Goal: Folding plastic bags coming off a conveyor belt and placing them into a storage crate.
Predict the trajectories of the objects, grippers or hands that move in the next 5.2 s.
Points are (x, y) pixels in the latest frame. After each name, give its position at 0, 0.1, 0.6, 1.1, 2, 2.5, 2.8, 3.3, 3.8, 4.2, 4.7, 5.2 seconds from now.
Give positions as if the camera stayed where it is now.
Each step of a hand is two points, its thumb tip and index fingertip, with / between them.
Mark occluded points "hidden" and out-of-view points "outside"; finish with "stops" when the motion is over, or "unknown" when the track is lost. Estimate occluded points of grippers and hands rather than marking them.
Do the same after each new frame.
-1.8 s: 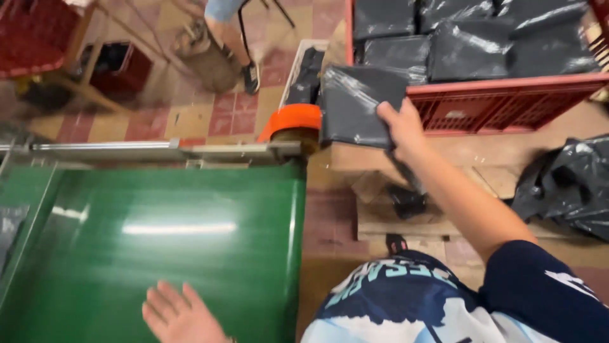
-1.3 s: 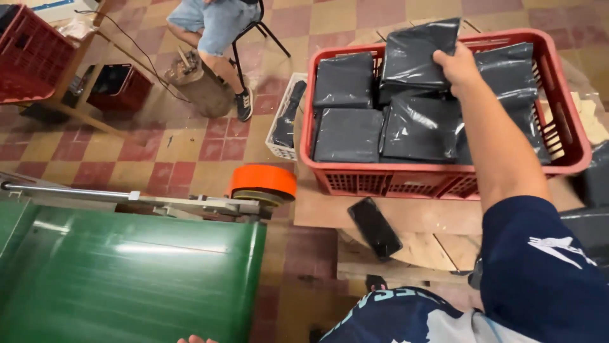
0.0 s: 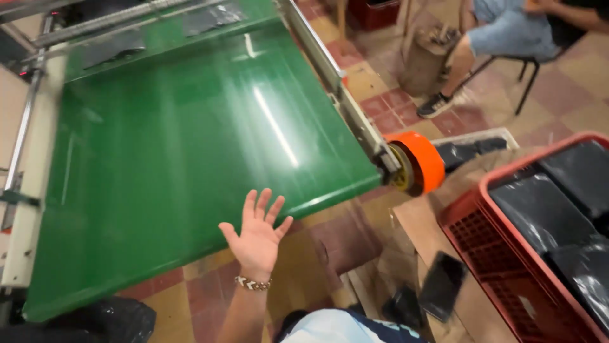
black plastic bag: (213, 17) (213, 17) (213, 17) (213, 17) (213, 17) (247, 145) (236, 154) (242, 154) (249, 157) (244, 151) (227, 158) (224, 159)
left hand: (217, 222)/(252, 190) (208, 234)/(246, 199) (191, 335)/(197, 318) outside/(153, 341) (239, 234)/(232, 205) (243, 225)/(241, 216) (219, 223)/(219, 221) (186, 132)/(186, 132) (204, 127)/(205, 125) (209, 125)/(205, 121) (175, 152)/(200, 155) (203, 187)/(196, 176)
right hand: (580, 244)/(583, 245) (557, 247)/(556, 252) (262, 323)/(260, 305) (243, 263)/(242, 256) (294, 165)/(308, 153) (310, 193)/(329, 190) (313, 200)/(324, 190) (281, 105)/(274, 123) (262, 120)/(268, 105) (267, 124)/(273, 117) (265, 157)/(258, 153) (264, 173)/(256, 164)

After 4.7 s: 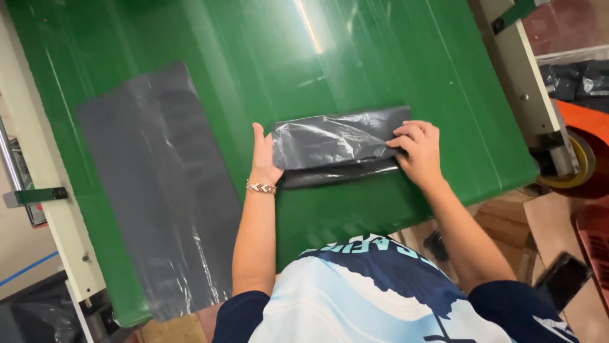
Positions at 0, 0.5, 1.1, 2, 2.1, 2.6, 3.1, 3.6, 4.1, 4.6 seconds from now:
black plastic bag: (339, 145) (340, 151) (378, 153) (384, 149) stops
black plastic bag: (160, 191) (160, 191) (160, 191) (188, 200) (189, 202) (174, 165) (196, 125) (197, 126) (185, 149) (187, 154)
left hand: (254, 128)/(285, 127) (307, 186)/(298, 172) (347, 139)/(346, 166) (250, 293)/(230, 258) (224, 302)/(204, 268) (117, 264)/(112, 258) (87, 109)/(81, 110) (88, 107)/(70, 104) (47, 146)/(109, 137) (121, 163)/(98, 152)
right hand: (394, 145)/(390, 143) (393, 170)/(385, 159) (370, 195)/(364, 193) (280, 283)/(253, 270) (271, 287)/(234, 279) (229, 220)/(225, 217) (177, 75)/(183, 66) (178, 80)/(179, 57) (166, 123)/(157, 118) (171, 178)/(165, 165)

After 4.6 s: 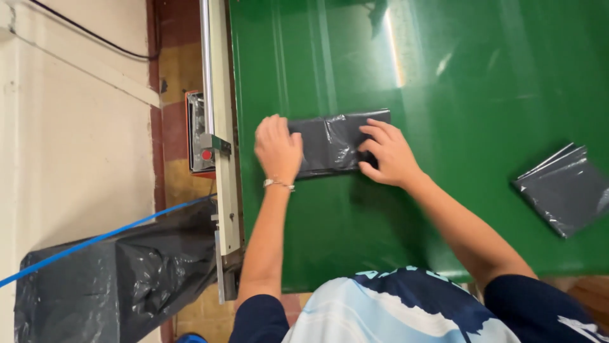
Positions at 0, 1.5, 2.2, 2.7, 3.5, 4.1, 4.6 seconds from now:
black plastic bag: (565, 191) (565, 191) (565, 191) (549, 183) outside outside outside
black plastic bag: (333, 145) (350, 160) (560, 194) (551, 184) outside outside outside
left hand: (299, 136)/(285, 121) (335, 156)/(323, 152) (540, 178)/(526, 165) (548, 162)/(534, 148) outside outside outside
right hand: (356, 160)/(356, 146) (363, 174)/(359, 170) (581, 212)/outside (605, 203)/outside outside outside outside

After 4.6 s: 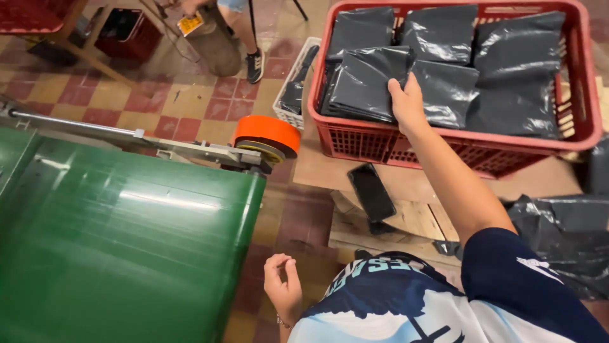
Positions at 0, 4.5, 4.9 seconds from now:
right hand: (392, 83)/(391, 71) (196, 341)/(201, 342) (212, 311)/(211, 306)

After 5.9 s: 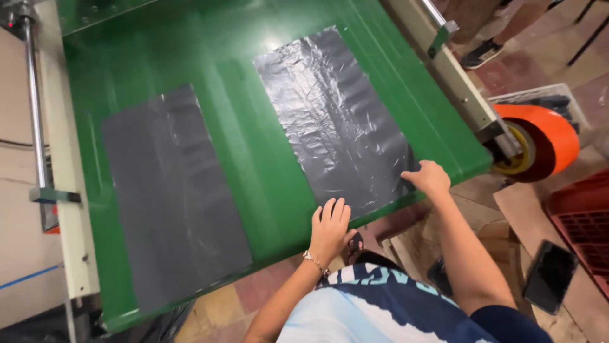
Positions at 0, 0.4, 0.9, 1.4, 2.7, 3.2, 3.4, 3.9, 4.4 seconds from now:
black plastic bag: (338, 124) (348, 110) (354, 85) (352, 68) (331, 100) (333, 121) (342, 120) (336, 129) (362, 139)
left hand: (355, 231)/(347, 206) (340, 208)/(338, 210) (355, 210)/(345, 196) (325, 182)/(321, 186) (283, 106)/(310, 107) (289, 144)/(276, 137) (331, 132)/(317, 112) (324, 170)/(314, 147) (346, 137)/(343, 153)
right hand: (401, 173)/(421, 168) (416, 157)/(420, 138) (410, 149)/(406, 146) (433, 133)/(411, 127) (352, 81)/(350, 74) (380, 129)/(374, 123) (339, 123)/(336, 108) (354, 128)/(357, 100) (362, 180)/(354, 169)

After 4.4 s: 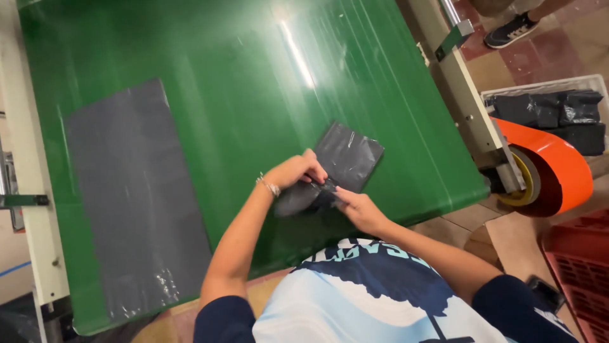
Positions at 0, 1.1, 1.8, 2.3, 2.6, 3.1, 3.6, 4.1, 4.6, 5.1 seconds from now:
black plastic bag: (136, 198) (152, 204) (134, 171) (168, 140) (168, 140) (149, 162) (145, 166) (167, 189) (183, 165) (289, 163)
left hand: (320, 165)/(316, 180) (178, 310)/(147, 283) (59, 243)/(61, 233) (75, 120)/(63, 113) (77, 117)/(51, 106) (34, 156)/(81, 147) (104, 202)/(95, 197) (121, 188)/(140, 203) (143, 168)/(133, 159) (258, 162)/(249, 156)
right hand: (338, 207)/(330, 194) (218, 294)/(179, 278) (164, 192)/(162, 189) (155, 91)/(162, 87) (155, 97)/(160, 72) (148, 144)/(137, 142) (157, 176)/(142, 169) (159, 223)/(152, 217) (186, 179)/(186, 175) (299, 180)/(321, 162)

